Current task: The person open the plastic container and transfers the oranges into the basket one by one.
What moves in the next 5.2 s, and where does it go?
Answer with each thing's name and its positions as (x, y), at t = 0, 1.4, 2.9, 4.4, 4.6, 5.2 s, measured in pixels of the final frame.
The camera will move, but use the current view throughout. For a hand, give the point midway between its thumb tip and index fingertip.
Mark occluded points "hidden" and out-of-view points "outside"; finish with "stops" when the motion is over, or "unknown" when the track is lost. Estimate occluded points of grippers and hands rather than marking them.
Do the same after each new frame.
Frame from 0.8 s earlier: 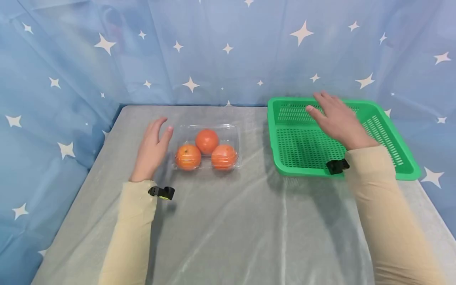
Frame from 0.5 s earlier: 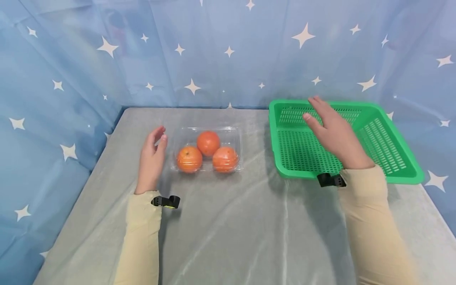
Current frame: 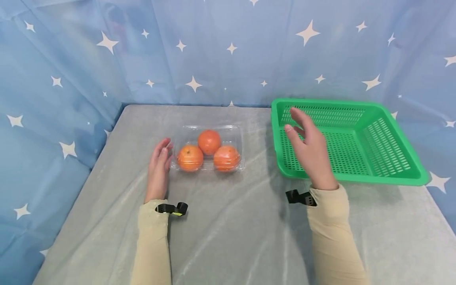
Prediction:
left hand: (171, 145) (186, 151) (189, 155) (180, 147) (177, 147) (176, 146)
right hand: (295, 118) (229, 153) (234, 152) (228, 153) (225, 155) (223, 156)

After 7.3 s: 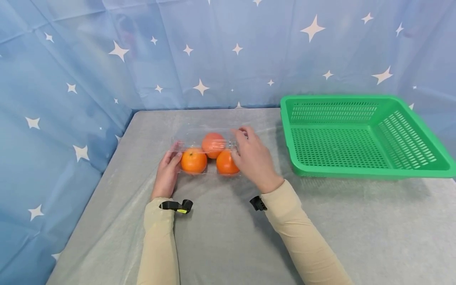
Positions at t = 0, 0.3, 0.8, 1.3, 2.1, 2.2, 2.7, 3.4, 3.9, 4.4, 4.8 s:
left hand: (185, 148) (184, 148) (184, 149) (185, 151) (184, 150) (184, 149) (184, 148) (185, 145) (185, 149) (182, 157) (182, 157)
right hand: (239, 140) (239, 137) (235, 128) (240, 123) (238, 129) (238, 129) (239, 127) (244, 130) (245, 129) stops

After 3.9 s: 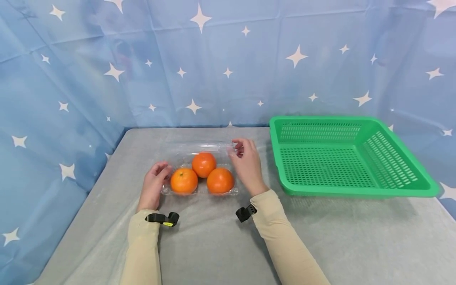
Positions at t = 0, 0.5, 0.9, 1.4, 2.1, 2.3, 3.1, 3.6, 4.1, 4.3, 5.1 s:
clear plastic clamshell container: (202, 166) (201, 165) (201, 164) (201, 164) (201, 162) (201, 162) (201, 161) (202, 160) (203, 158) stops
left hand: (176, 165) (172, 173) stops

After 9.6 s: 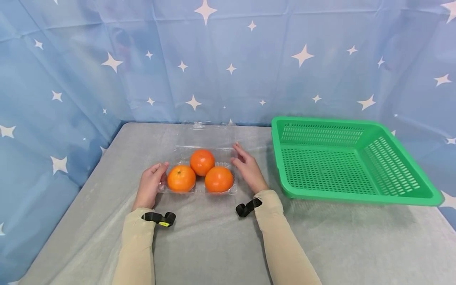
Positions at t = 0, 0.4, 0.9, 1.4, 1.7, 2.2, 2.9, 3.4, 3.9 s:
right hand: (238, 151) (238, 151) (234, 147) (223, 152) (220, 157) (220, 170) (216, 177) (214, 181) (213, 177)

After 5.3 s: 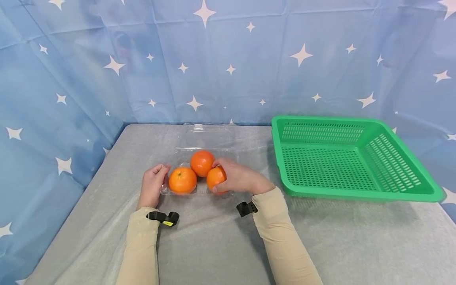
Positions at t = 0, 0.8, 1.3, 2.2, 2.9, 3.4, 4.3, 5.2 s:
orange: (219, 180) (220, 173) (221, 167) (222, 163) (220, 160) (215, 159) (211, 162) (226, 172)
right hand: (219, 179) (220, 172) (221, 164) (222, 160) (221, 159) (216, 157) (213, 162) (227, 174)

